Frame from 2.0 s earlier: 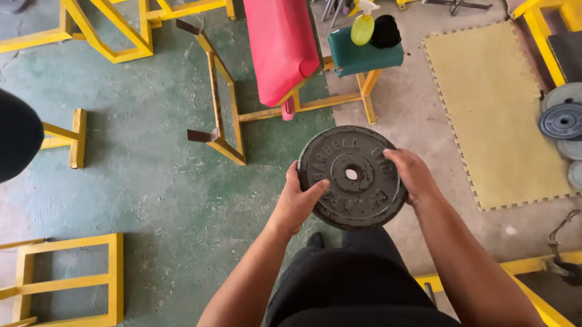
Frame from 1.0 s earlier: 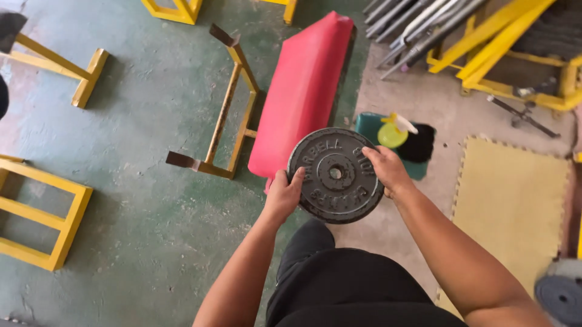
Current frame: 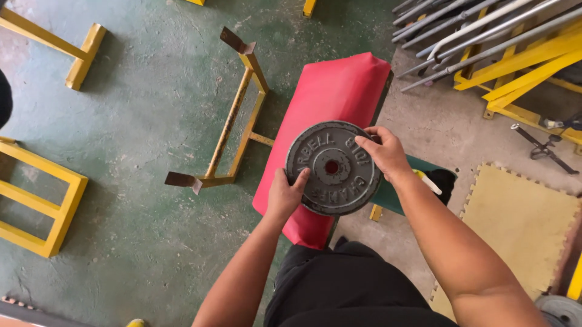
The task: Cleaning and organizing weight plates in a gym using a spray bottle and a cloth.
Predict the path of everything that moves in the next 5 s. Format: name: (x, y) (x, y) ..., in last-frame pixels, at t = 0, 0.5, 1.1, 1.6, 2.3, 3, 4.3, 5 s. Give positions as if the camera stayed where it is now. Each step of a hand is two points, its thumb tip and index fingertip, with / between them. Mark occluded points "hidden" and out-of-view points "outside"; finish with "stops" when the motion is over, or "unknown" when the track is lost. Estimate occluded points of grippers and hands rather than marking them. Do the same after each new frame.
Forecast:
yellow spray bottle: (422, 179) (422, 179) (409, 197) (407, 252) (374, 251) (407, 238) (412, 175) (411, 181)
black cloth: (441, 184) (441, 184) (441, 184) (441, 184) (441, 184) (441, 184) (436, 180) (481, 130)
left hand: (308, 171)/(289, 179) (316, 176)/(276, 156) (429, 246)/(425, 214) (439, 286)/(398, 244) (395, 280)/(366, 243) (431, 267)/(401, 225) (422, 196)/(396, 178) (428, 218)/(420, 193)
right hand: (359, 139)/(363, 134) (390, 144)/(393, 130) (420, 192)/(416, 182) (441, 276)/(394, 241) (337, 238)/(337, 214) (388, 215)/(387, 187) (440, 189)/(444, 178) (480, 134)/(484, 127)

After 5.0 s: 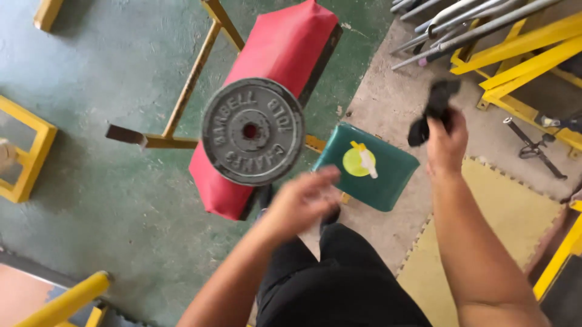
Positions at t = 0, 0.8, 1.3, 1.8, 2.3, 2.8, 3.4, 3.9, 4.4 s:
dark gray 10 lb weight plate: (252, 131) (276, 125) (277, 133) (273, 132) (271, 133) (270, 133) (266, 133) stops
black cloth: (435, 111) (221, 152) (229, 128) (265, 150) (243, 89) (281, 140) (250, 88) (271, 106) (219, 130)
left hand: (335, 201)/(335, 172) (209, 97)/(222, 101) (214, 109)/(220, 99) (212, 110)/(216, 98) (203, 95)/(216, 112) (196, 90)/(219, 103) (197, 92)/(208, 121) (195, 91)/(212, 115) (194, 88)/(210, 116)
right hand: (431, 115)/(438, 108) (222, 185)/(215, 158) (219, 152)/(218, 127) (259, 178)/(257, 156) (240, 117)/(236, 96) (282, 167)/(272, 147) (253, 114)/(249, 94) (266, 125)/(272, 101) (224, 151)/(212, 124)

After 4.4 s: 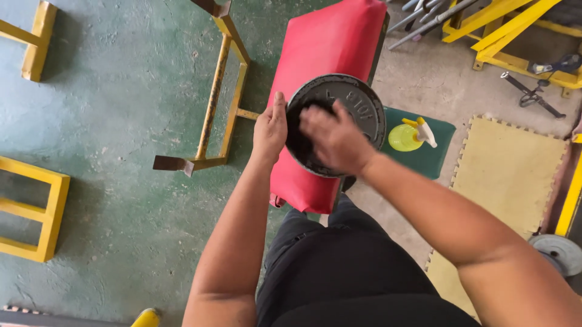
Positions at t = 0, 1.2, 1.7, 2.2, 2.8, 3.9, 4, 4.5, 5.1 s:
black cloth: (305, 130) (304, 133) (317, 115) (302, 119) (305, 107) (314, 102) (316, 108) (327, 107) (319, 94)
right hand: (318, 147)/(304, 124) (315, 140)/(304, 132) (331, 130)/(319, 114) (314, 129)/(300, 120) (318, 116)/(306, 107) (328, 114)/(317, 99) (330, 119)/(319, 106) (342, 122)/(333, 104) (332, 107)/(322, 90)

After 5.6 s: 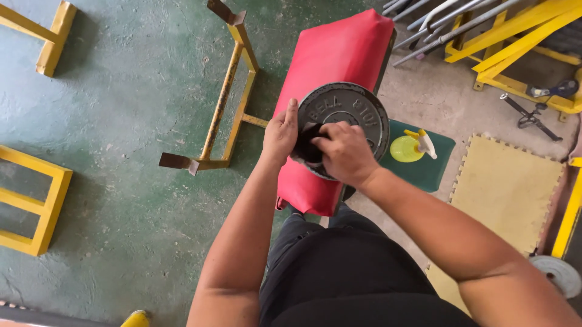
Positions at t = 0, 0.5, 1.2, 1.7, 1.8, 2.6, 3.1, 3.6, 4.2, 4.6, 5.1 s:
black cloth: (309, 144) (314, 163) (366, 165) (348, 167) (370, 155) (326, 152) (359, 113) (376, 112) (368, 111) (313, 104) (404, 188)
left hand: (292, 100)/(296, 125) (294, 102)/(299, 122) (315, 120)/(295, 105) (315, 122)/(292, 104) (313, 121)/(293, 104) (313, 117)/(293, 105) (355, 156)/(336, 108) (354, 161)/(336, 111) (323, 129)/(284, 98) (299, 102)/(288, 99) (373, 166)/(380, 121)
right hand: (324, 151)/(314, 145) (329, 173)/(320, 163) (380, 177)/(369, 164) (362, 172)/(355, 169) (384, 161)/(373, 156) (345, 164)/(335, 152) (369, 132)/(360, 112) (388, 122)/(378, 112) (378, 130)/(373, 110) (307, 139)/(307, 105) (400, 215)/(409, 191)

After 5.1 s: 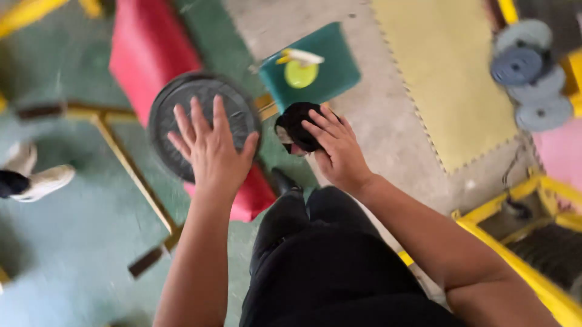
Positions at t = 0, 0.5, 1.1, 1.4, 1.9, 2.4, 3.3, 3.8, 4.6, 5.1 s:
dark gray 10 lb weight plate: (204, 127) (204, 127) (204, 127) (203, 127) (217, 150) outside outside outside (318, 325) (369, 250)
black cloth: (299, 127) (387, 182) (346, 211) (264, 133) (268, 147) outside outside outside (251, 300) (327, 242)
left hand: (256, 137)/(216, 98) (333, 185)/(325, 138) (269, 134)/(258, 85) (179, 95)/(152, 75) (193, 118)/(180, 108) outside/(361, 323) outside outside outside (392, 266)/(373, 257)
right hand: (320, 151)/(305, 127) (394, 207)/(396, 183) (347, 220)/(345, 207) (252, 154)/(254, 140) (262, 157)/(277, 146) outside outside outside (261, 306)/(267, 294) (338, 243)/(338, 234)

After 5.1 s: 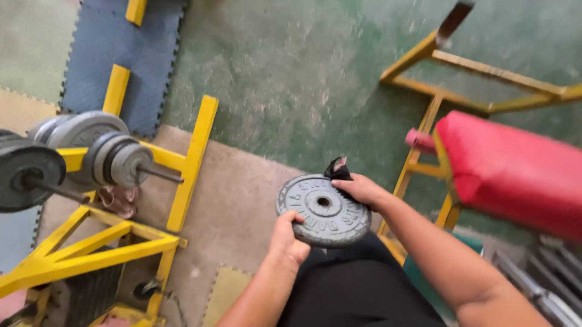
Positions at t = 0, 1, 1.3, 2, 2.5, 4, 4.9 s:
dark gray 10 lb weight plate: (324, 207) (304, 303) (326, 324) outside outside (427, 277) (445, 326)
yellow spray bottle: (467, 278) (467, 278) (467, 278) (467, 278) (467, 278) (492, 258) (469, 315)
black cloth: (338, 172) (316, 257) (328, 273) (363, 320) outside (498, 264) (461, 287)
left hand: (301, 214)/(310, 201) (283, 321)/(293, 301) outside/(317, 322) outside outside (447, 292)/(438, 289) outside
right hand: (333, 181)/(332, 183) (311, 272)/(314, 269) (328, 288)/(330, 284) outside/(369, 325) outside (518, 268)/(505, 256) (459, 300)/(452, 285)

